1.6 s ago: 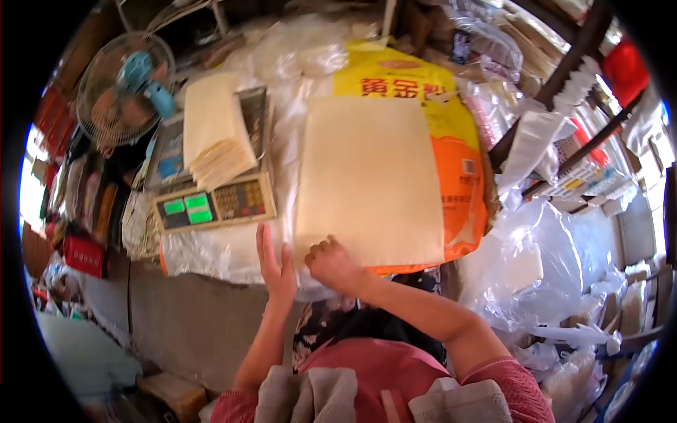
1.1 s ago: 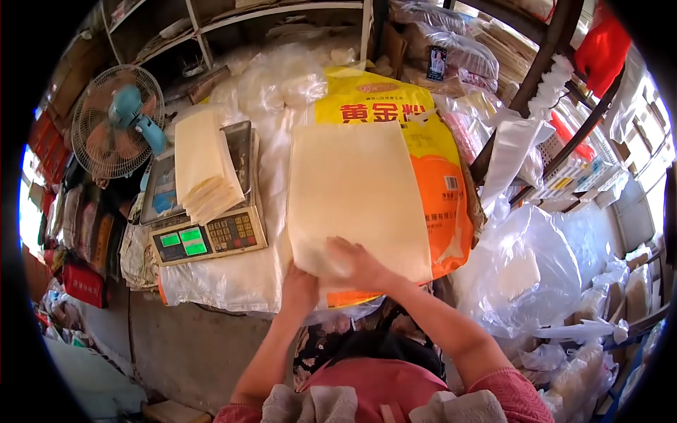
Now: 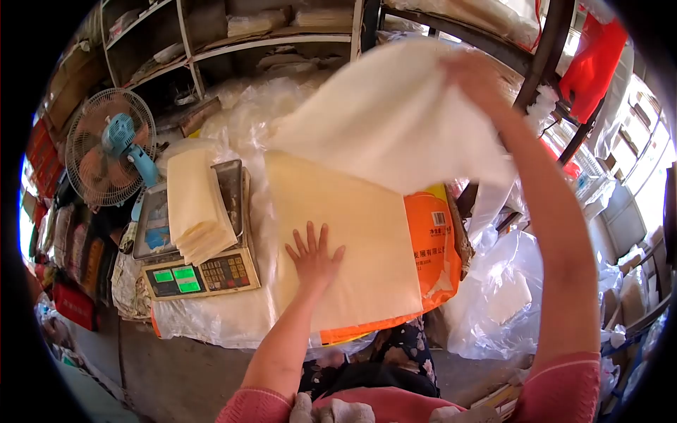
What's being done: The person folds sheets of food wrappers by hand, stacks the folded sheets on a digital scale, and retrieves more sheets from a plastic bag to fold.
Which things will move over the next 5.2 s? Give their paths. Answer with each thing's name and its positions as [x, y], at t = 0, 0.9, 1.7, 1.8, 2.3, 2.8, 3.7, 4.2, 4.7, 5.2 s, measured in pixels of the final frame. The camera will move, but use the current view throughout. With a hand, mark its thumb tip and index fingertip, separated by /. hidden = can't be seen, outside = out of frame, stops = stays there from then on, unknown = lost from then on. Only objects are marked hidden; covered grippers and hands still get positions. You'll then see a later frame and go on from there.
thin beige wrapper sheet: [391, 122] [365, 273] [349, 249] [349, 252] [346, 251] [338, 253] [339, 257] [344, 262] [344, 258] [320, 249]
left hand: [341, 249]/[323, 226] [324, 322]/[329, 312] [312, 286]/[300, 262] [327, 301]/[319, 277] [322, 303]/[316, 283] [284, 281]/[254, 260] [332, 303]/[319, 272] [304, 272]/[291, 264] [328, 266]/[311, 244] [327, 291]/[308, 267]
right hand: [445, 72]/[445, 68] [389, 351]/[371, 332] [408, 250]/[413, 241] [407, 251]/[413, 239] [372, 279]/[369, 258] [369, 284]/[353, 273] [368, 296]/[370, 251] [392, 265]/[398, 263] [369, 256]/[371, 230] [346, 289]/[353, 275]

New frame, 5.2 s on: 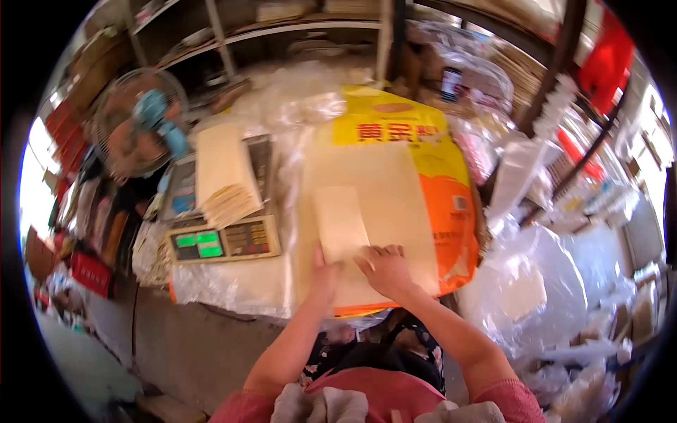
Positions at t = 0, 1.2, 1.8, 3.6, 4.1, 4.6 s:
thin beige wrapper sheet: [342, 223] [218, 157] stops
thin beige wrapper sheet: [381, 211] [381, 211] [365, 224] [442, 101] [388, 246] [365, 237]
left hand: [344, 263]/[328, 240] [289, 285]/[273, 265] [306, 296]/[288, 275] [354, 238]/[341, 218] [337, 269]/[326, 247] [317, 297]/[326, 288]
right hand: [362, 262]/[371, 249] [325, 303]/[325, 295] [323, 304]/[323, 299] outside [401, 321]/[384, 295] [443, 311]/[440, 303]

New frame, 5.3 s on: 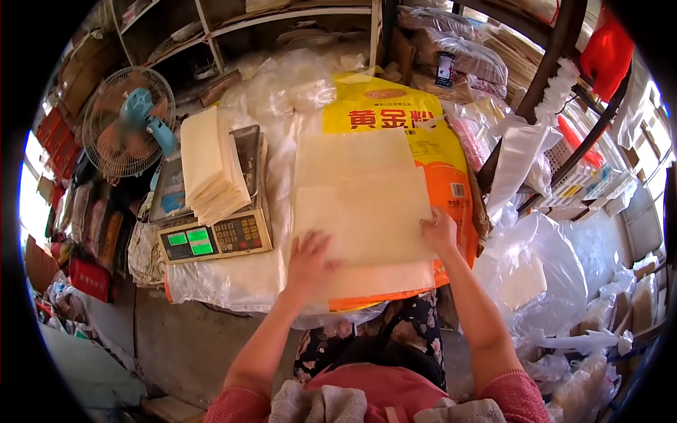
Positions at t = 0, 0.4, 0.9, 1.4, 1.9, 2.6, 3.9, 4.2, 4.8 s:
thin beige wrapper sheet: [363, 220] [362, 222] [373, 212] [357, 227] [357, 223] [362, 230] [195, 129] [203, 147] [203, 147]
left hand: [338, 264]/[328, 237] [338, 272]/[332, 246] [303, 245]/[286, 223] [312, 273]/[310, 260] [331, 266]/[328, 242] [326, 229]/[315, 216] [187, 160]/[172, 140] [205, 194]/[188, 174] [287, 282]/[270, 264]
right hand: [423, 222]/[429, 207] [397, 245]/[398, 220] [367, 247]/[351, 227] [401, 261]/[400, 257] [383, 263]/[387, 222] [402, 223]/[412, 226] [346, 264]/[343, 249] [346, 293]/[343, 273] [323, 297]/[321, 291]

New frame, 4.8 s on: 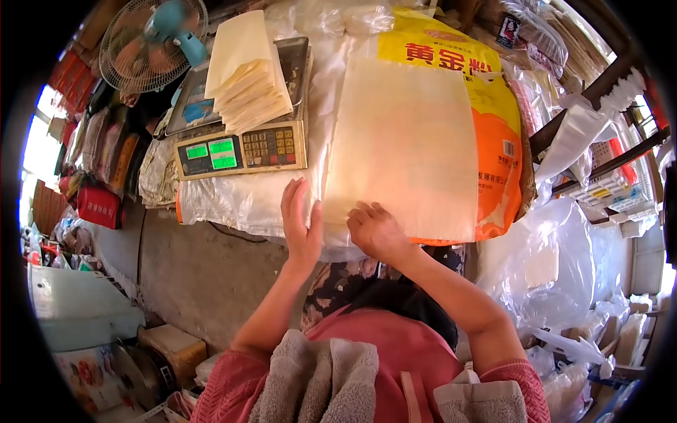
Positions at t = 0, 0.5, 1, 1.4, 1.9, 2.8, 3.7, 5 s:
thin beige wrapper sheet: [404, 150] [415, 136] [416, 127] [501, 39] outside [427, 149] [411, 144] [410, 159]
left hand: [323, 206]/[306, 182] [369, 212]/[369, 195] [382, 155]/[367, 131] [408, 156]/[393, 129] [409, 156]/[394, 130] [344, 203]/[347, 197] [383, 197]/[374, 165] [378, 190]/[366, 155]
right hand: [356, 229]/[355, 222] [381, 218]/[381, 188] [437, 165]/[439, 160] [570, 29]/[562, 20] unknown

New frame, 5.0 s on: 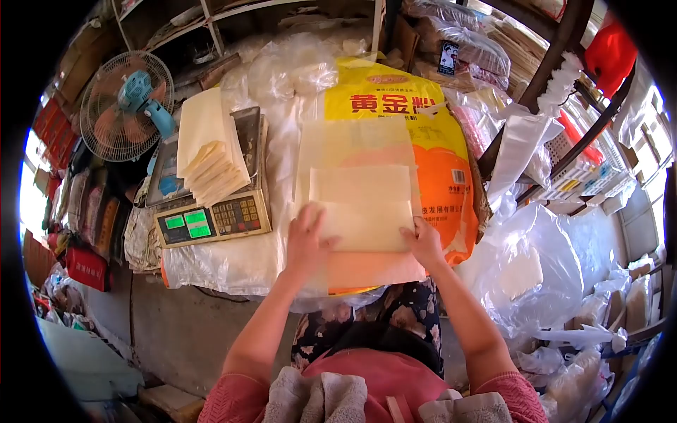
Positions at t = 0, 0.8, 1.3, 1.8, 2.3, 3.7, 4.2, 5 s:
thin beige wrapper sheet: [361, 209] [371, 184] [354, 178] [192, 94] [202, 127] [197, 125] stops
thin beige wrapper sheet: [354, 146] [354, 146] [354, 146] [354, 146] [353, 202] [385, 186] [364, 197] [365, 206]
left hand: [336, 242]/[321, 212] [344, 189]/[325, 168] [340, 203]/[315, 185] [197, 151]/[175, 115] [202, 155]/[200, 133] [314, 209]/[299, 184] [326, 245]/[321, 231] [320, 219]/[313, 210]
right hand: [402, 232]/[410, 221] [399, 183]/[412, 178] [381, 187]/[389, 175] [362, 282]/[359, 242] [396, 268]/[390, 263] [369, 214]/[354, 189] [402, 240]/[401, 233] [408, 225]/[411, 214]

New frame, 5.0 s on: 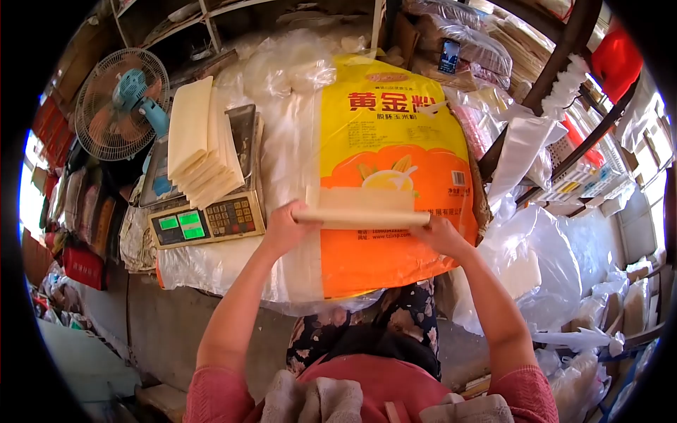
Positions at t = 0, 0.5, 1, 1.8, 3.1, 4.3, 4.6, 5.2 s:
thin beige wrapper sheet: [362, 209] [365, 197] [339, 198] [187, 120] [196, 125] stops
left hand: [316, 222]/[309, 212] [353, 198]/[337, 177] [342, 218]/[319, 191] [173, 131]/[165, 121] [524, 390]/[595, 336] [495, 378]/[520, 354] [433, 350]/[448, 324] [372, 308]/[373, 295]
right hand: [406, 229]/[409, 217] [389, 200]/[392, 177] [365, 234]/[375, 207] [379, 223]/[387, 200] [382, 224]/[387, 201] stops

